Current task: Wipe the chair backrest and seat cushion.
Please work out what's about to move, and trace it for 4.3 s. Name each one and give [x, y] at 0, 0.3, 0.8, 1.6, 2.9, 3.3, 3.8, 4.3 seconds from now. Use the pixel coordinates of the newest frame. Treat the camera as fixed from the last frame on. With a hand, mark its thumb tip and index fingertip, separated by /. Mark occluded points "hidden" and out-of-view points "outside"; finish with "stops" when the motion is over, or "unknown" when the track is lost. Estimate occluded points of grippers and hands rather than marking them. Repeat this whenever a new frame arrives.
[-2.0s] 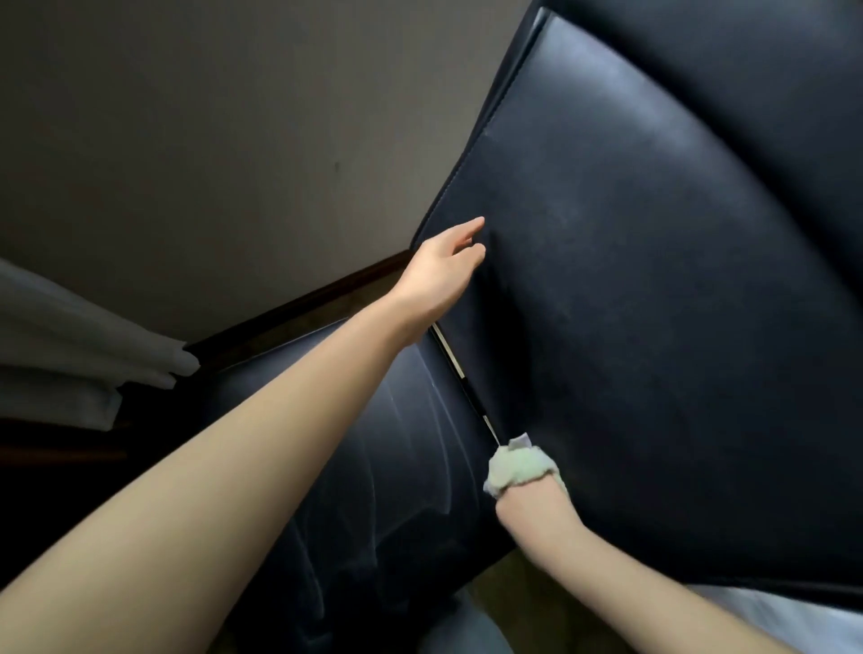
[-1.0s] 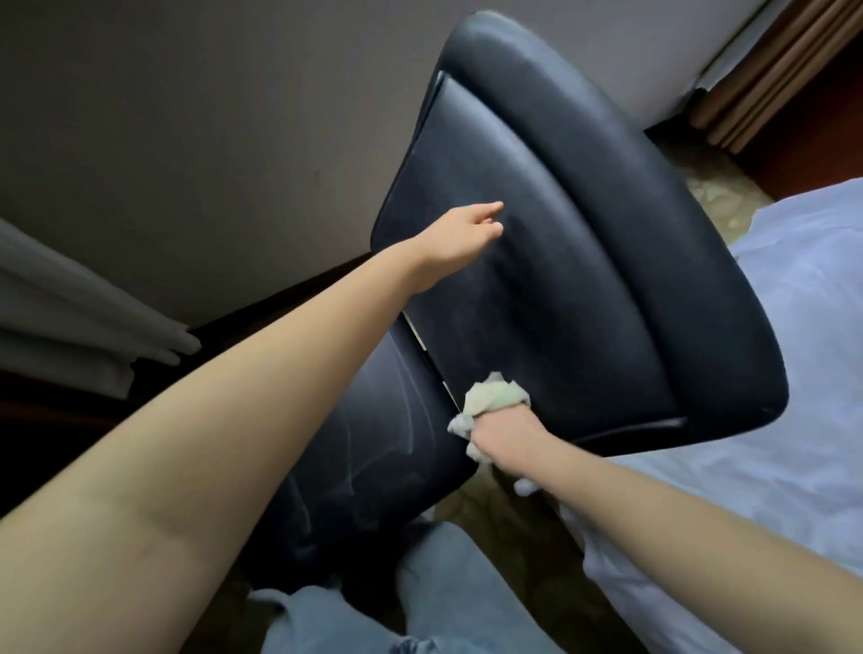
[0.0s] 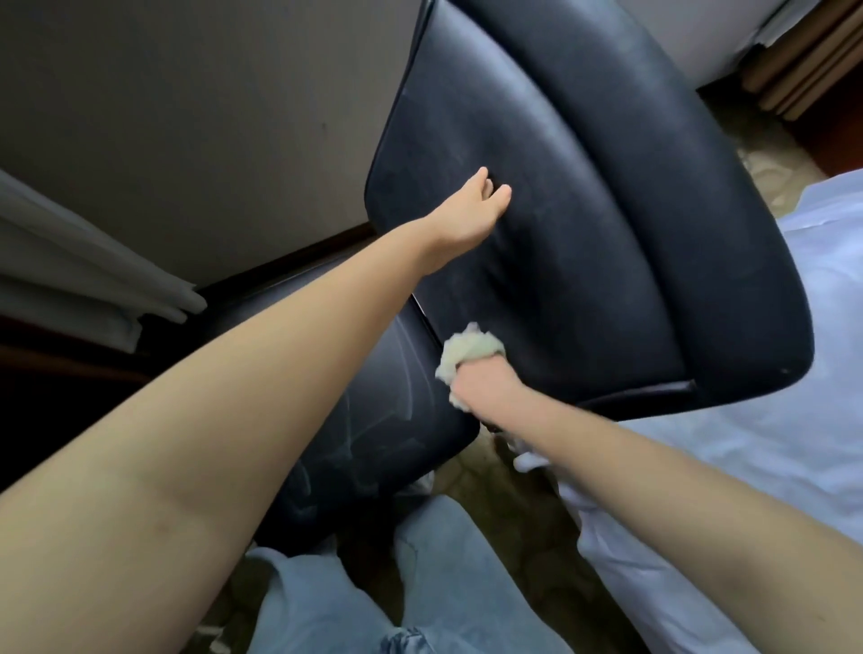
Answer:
pale green cleaning cloth: [468, 353] [464, 284] [472, 333] [450, 388] [413, 367] [399, 335] [397, 266] [394, 259]
left hand: [501, 195]/[474, 175] [474, 177]/[457, 168] [417, 204]/[421, 224] [213, 328]/[234, 327] [283, 336]/[276, 319] [283, 307]/[276, 316] [300, 319]/[283, 320] [305, 321]/[287, 320]
right hand: [461, 381]/[455, 367] [469, 340]/[463, 319] [463, 354]/[456, 343] [427, 412]/[432, 416] [396, 381]/[408, 357] [395, 350]/[396, 337] [416, 254]/[428, 226] [399, 288]/[398, 262]

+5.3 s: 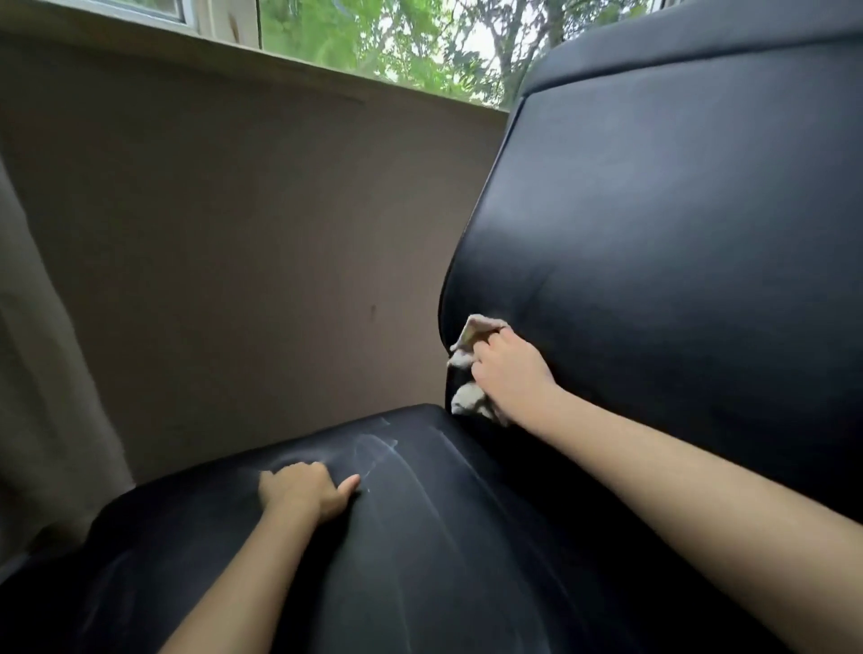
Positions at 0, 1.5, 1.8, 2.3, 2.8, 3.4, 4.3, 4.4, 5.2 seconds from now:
pale green cleaning cloth: [473, 361] [786, 185] [629, 511] [817, 62] [536, 361] [516, 187] [477, 104] [448, 136] [464, 441]
black leather chair: [580, 384] [628, 385] [595, 376] [575, 365] [548, 355] [527, 346] [533, 347] [530, 349] [575, 423]
left hand: [355, 471]/[320, 469] [655, 274]/[644, 234] [584, 281]/[615, 223] [564, 277]/[594, 228] [491, 275]/[506, 225] [438, 307]/[460, 261] [429, 358]/[448, 314] [433, 358]/[456, 313] [287, 466]/[298, 438]
right hand: [513, 413]/[510, 396] [828, 194]/[790, 198] [620, 536]/[603, 532] [839, 91]/[832, 45] [564, 381]/[566, 393] [535, 199]/[508, 179] [486, 114]/[474, 83] [461, 151]/[447, 123] [475, 434]/[469, 426]

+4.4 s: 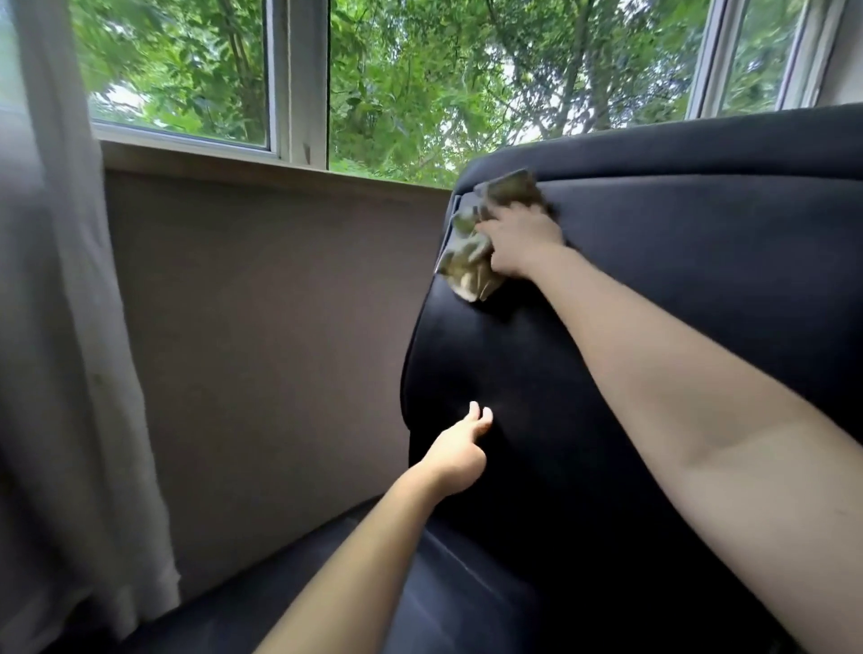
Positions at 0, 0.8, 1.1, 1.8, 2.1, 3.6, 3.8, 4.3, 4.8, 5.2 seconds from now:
pale green cleaning cloth: [479, 236] [495, 553] [517, 588] [466, 536] outside outside outside [514, 619] [487, 590] [498, 601]
black leather chair: [566, 452] [621, 549] [621, 549] [570, 572] [626, 618] [607, 613] [627, 623] [619, 615] [577, 578] [560, 561]
left hand: [459, 455]/[487, 405] [301, 567]/[318, 533] [336, 581]/[318, 568] [362, 610]/[321, 577] [370, 616]/[327, 574] [368, 613]/[332, 566] [372, 609]/[335, 561] [366, 609]/[328, 569] [347, 615]/[300, 587] [338, 632]/[282, 602]
right hand: [490, 249]/[479, 224] [507, 546]/[502, 534] [534, 604]/[538, 561] [477, 560]/[461, 521] outside/[507, 644] outside outside [541, 642]/[509, 597] [514, 602]/[481, 573] [539, 608]/[505, 576]

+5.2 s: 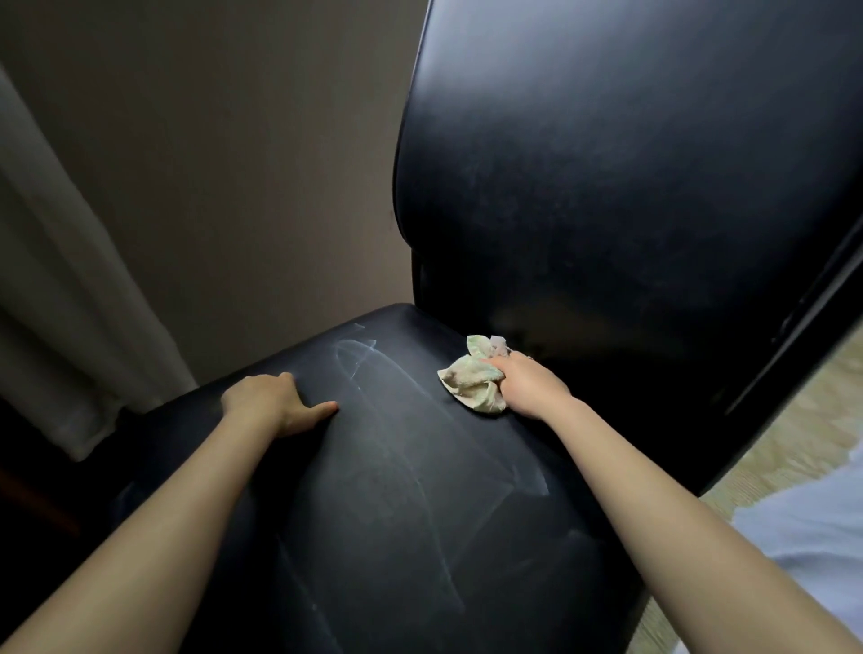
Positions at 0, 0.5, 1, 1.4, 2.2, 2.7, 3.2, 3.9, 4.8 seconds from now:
pale green cleaning cloth: [476, 375] [464, 368] [394, 314] [500, 392] [436, 337] [437, 325] [561, 516] [551, 417] [536, 374]
black leather chair: [526, 324] [508, 315] [477, 311] [526, 322] [530, 330] [520, 340] [573, 388] [513, 358] [411, 340]
left hand: [339, 399]/[289, 386] [345, 411]/[297, 400] [342, 414]/[297, 397] [346, 411]/[300, 400] [354, 404]/[317, 373] [354, 405]/[312, 380] [363, 401]/[328, 369] [345, 410]/[301, 401] [199, 426]/[168, 444]
right hand: [510, 375]/[483, 358] [488, 362]/[470, 342] [413, 319]/[405, 297] [535, 399]/[499, 369] [451, 335]/[452, 316] [457, 332]/[458, 304] [596, 538]/[568, 474] [574, 424]/[552, 401] [564, 384]/[546, 365]

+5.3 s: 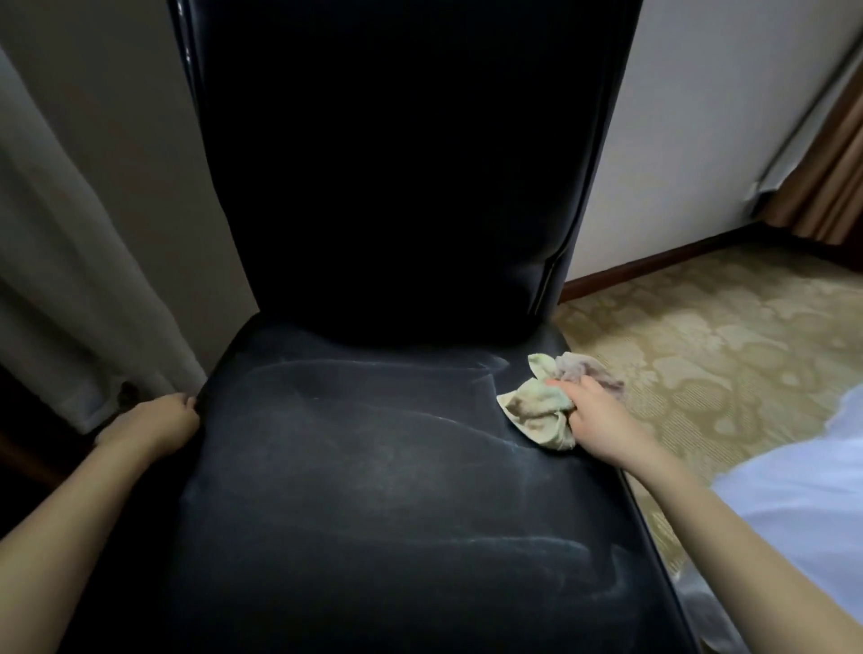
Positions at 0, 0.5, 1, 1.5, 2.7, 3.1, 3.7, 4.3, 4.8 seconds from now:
pale green cleaning cloth: [550, 399] [522, 319] [535, 389] [518, 320] [483, 345] [453, 373] [369, 403] [460, 352] [530, 353]
left hand: [194, 398]/[185, 405] [190, 402]/[179, 417] [196, 391]/[186, 401] [182, 394]/[180, 416] [176, 399]/[179, 412] [174, 401]/[175, 413] [177, 402]/[180, 412] [175, 403]/[177, 411] [167, 421]/[166, 426]
right hand: [577, 404]/[546, 373] [530, 332]/[534, 299] [559, 399]/[530, 366] [532, 325]/[541, 291] [494, 351]/[506, 337] [480, 374]/[449, 353] [378, 401]/[370, 379] [476, 331]/[485, 345] [565, 359]/[561, 350]

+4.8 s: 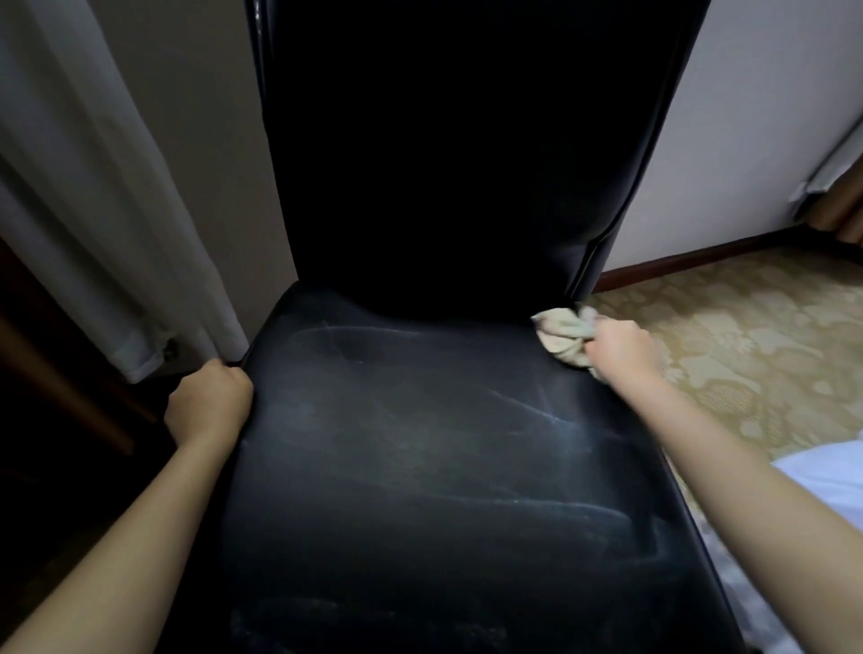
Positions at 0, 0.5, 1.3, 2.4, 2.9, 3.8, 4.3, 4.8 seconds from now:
pale green cleaning cloth: [569, 334] [559, 318] [523, 298] [498, 294] [390, 302] [278, 309] [516, 311] [465, 355]
black leather chair: [445, 297] [422, 300] [383, 302] [420, 297] [442, 276] [439, 289] [450, 288] [491, 285]
left hand: [220, 372]/[217, 378] [217, 396]/[207, 404] [221, 382]/[208, 393] [242, 345]/[236, 355] [243, 336]/[241, 349] [247, 332]/[226, 292] [248, 328]/[252, 315] [272, 293]/[266, 290]
right hand: [605, 342]/[601, 333] [533, 309]/[544, 303] [544, 296]/[553, 295] [477, 309]/[498, 291] [384, 322]/[391, 305] [277, 329]/[271, 312] [531, 326]/[523, 305] [478, 371]/[449, 345]

